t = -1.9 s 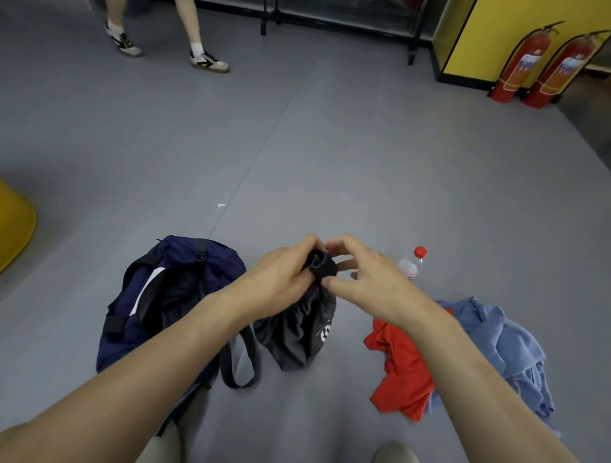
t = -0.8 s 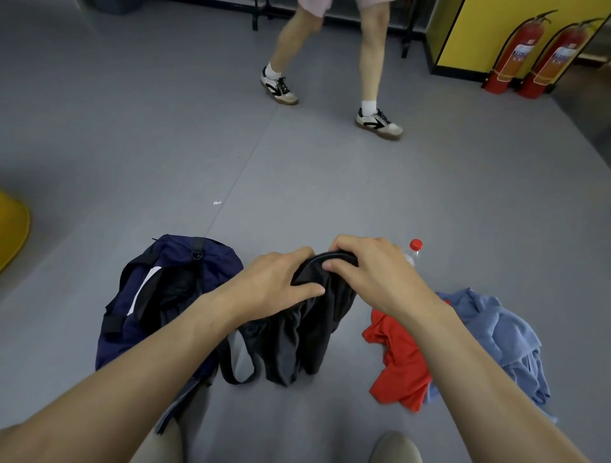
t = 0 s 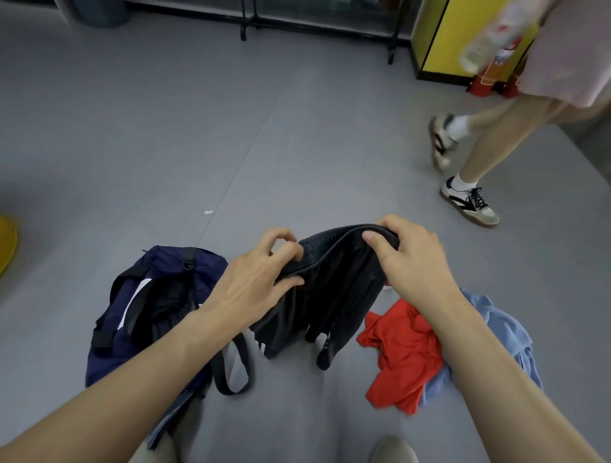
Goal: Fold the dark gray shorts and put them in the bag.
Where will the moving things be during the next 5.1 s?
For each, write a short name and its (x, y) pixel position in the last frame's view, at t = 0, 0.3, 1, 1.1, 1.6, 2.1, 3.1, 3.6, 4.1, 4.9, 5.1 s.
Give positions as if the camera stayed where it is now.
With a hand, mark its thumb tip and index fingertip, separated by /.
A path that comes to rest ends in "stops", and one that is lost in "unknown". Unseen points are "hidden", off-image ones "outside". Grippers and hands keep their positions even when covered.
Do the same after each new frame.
dark gray shorts: (323, 288) (320, 294) (312, 293) (314, 276) (334, 200) (312, 319) (302, 330) (291, 322) (269, 327) (314, 317) (310, 319)
left hand: (301, 280)/(293, 262) (296, 274)/(286, 273) (255, 246)/(256, 239) (260, 213)/(258, 212) (265, 213)/(271, 202) (266, 397)/(270, 377) (358, 403)/(350, 379) (307, 381)/(305, 365) (250, 387)/(251, 364) (312, 360)/(314, 338) (304, 377)/(305, 353)
right hand: (369, 231)/(378, 245) (366, 232)/(373, 244) (374, 240)/(375, 243) (384, 216)/(380, 218) (409, 232)/(401, 224) (367, 382)/(352, 387) (368, 308)/(372, 289) (339, 275)/(341, 265) (261, 305)/(255, 293) (348, 393)/(324, 372) (343, 408)/(320, 381)

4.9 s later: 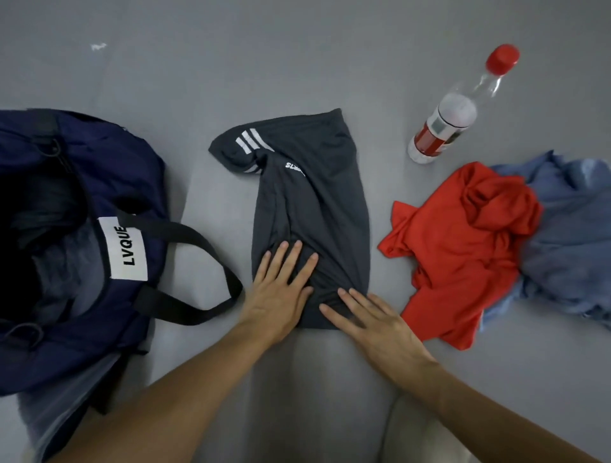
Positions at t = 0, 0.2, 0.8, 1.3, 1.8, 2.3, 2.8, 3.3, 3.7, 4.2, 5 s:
dark gray shorts: (307, 220) (300, 223) (301, 217) (301, 217) (301, 208) (301, 211) (299, 200) (296, 198) (296, 197) (294, 194) (297, 216)
left hand: (307, 285)/(309, 252) (297, 313)/(296, 277) (294, 329)/(289, 299) (293, 282)/(287, 255) (298, 289)/(311, 265) (288, 299)/(298, 257) (285, 261)/(283, 259) (284, 243)/(275, 248) (272, 216)/(279, 207) (282, 264)/(283, 220) (283, 262)/(288, 235)
right hand: (367, 328)/(328, 302) (358, 346)/(322, 315) (332, 320)/(321, 299) (328, 287)/(354, 298) (317, 308)/(312, 272) (326, 299)/(324, 252) (331, 270)/(326, 253) (325, 248)/(338, 245) (342, 243)/(327, 224) (336, 252)/(323, 221) (320, 267)/(325, 225)

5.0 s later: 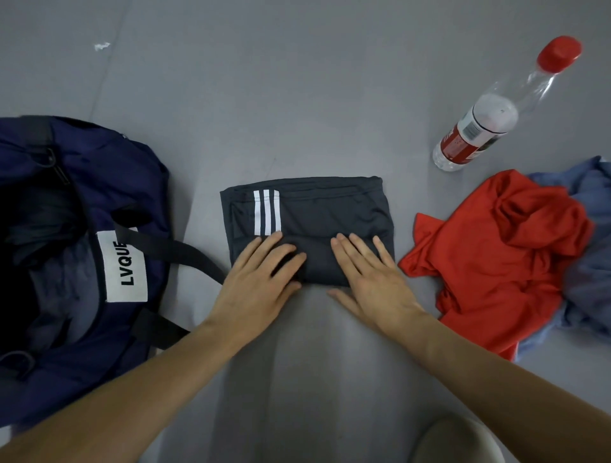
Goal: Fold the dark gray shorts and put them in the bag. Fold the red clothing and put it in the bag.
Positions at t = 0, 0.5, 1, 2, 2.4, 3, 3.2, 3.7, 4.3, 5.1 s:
dark gray shorts: (309, 231) (313, 255) (307, 250) (152, 171) outside outside outside (67, 227) (112, 221) hidden
navy duffel bag: (72, 263) (72, 263) (72, 263) (72, 263) (72, 263) (72, 263) (83, 271) (64, 273) (72, 281) (95, 224)
left hand: (294, 282)/(300, 253) (284, 251)/(283, 245) (301, 282)/(296, 231) (120, 154)/(155, 121) outside outside outside (60, 214)/(26, 168) (122, 229)/(96, 185) (283, 198)/(297, 153)
right hand: (334, 287)/(340, 241) (344, 253)/(363, 247) (326, 293)/(327, 244) (98, 244)/(183, 95) outside (6, 270)/outside (79, 268)/(50, 237) (90, 221)/(54, 157) (117, 250)/(91, 184) (432, 296)/(447, 234)

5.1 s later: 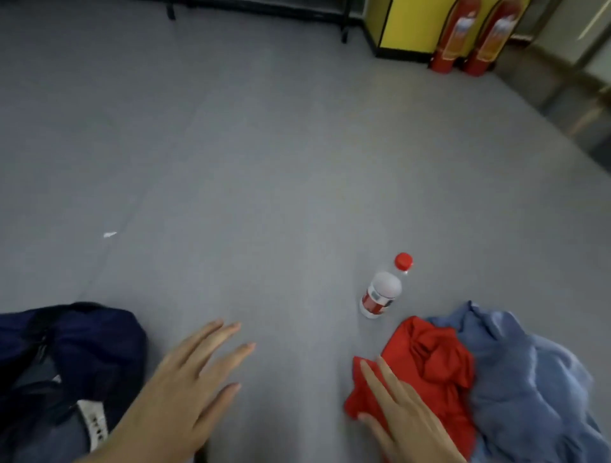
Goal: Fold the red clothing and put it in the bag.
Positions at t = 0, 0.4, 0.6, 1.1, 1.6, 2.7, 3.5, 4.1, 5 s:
red T-shirt: (420, 377) (420, 377) (391, 392) (391, 405) (390, 341) (203, 352) (184, 347) (190, 432) (194, 445)

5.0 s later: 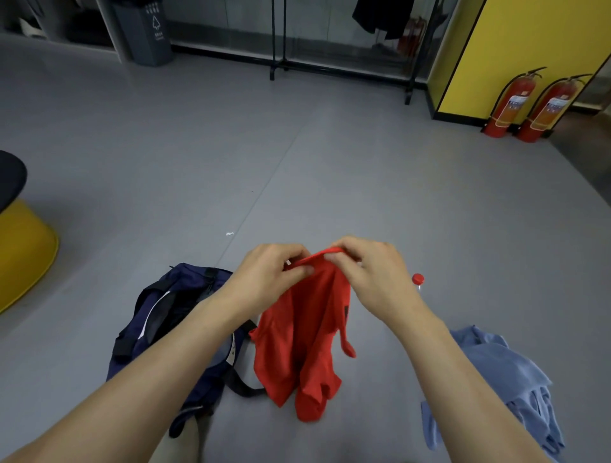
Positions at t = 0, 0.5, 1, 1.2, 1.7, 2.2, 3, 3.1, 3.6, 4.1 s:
red T-shirt: (301, 329) (294, 334) (309, 301) (301, 306) (340, 268) (371, 223) (345, 216) (348, 192) (345, 232) (341, 317)
left hand: (312, 268)/(310, 271) (311, 266)/(316, 260) (305, 249)/(306, 254) (308, 253)/(309, 255) (280, 150)/(273, 159) (278, 106)/(283, 102) (303, 122)/(303, 129) (305, 94)/(305, 102) (297, 228)/(295, 232) (299, 367)/(285, 382)
right hand: (327, 250)/(326, 255) (315, 271)/(306, 249) (367, 253)/(358, 242) (348, 262)/(340, 264) (444, 182)/(429, 177) (511, 124)/(513, 134) (439, 147)/(439, 155) (449, 127)/(450, 135) (435, 259)/(435, 263) (375, 402)/(372, 398)

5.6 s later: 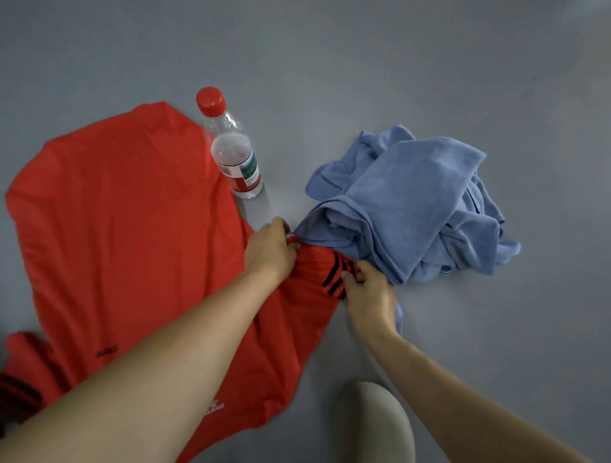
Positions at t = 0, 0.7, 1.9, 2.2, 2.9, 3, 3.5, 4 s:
red T-shirt: (158, 258) (131, 279) (107, 310) (121, 297) (87, 311) (91, 307) (146, 288) (154, 287)
left hand: (296, 242)/(286, 231) (236, 267)/(233, 258) (23, 409)/(3, 382) outside (15, 392)/outside (52, 382)/(24, 401) (163, 365)/(164, 342) (176, 394)/(157, 350)
right hand: (349, 272)/(347, 277) (247, 346)/(242, 335) (89, 384)/(63, 345) (15, 369)/outside (70, 361)/outside (99, 352)/(8, 340) (183, 341)/(159, 312) (225, 378)/(210, 325)

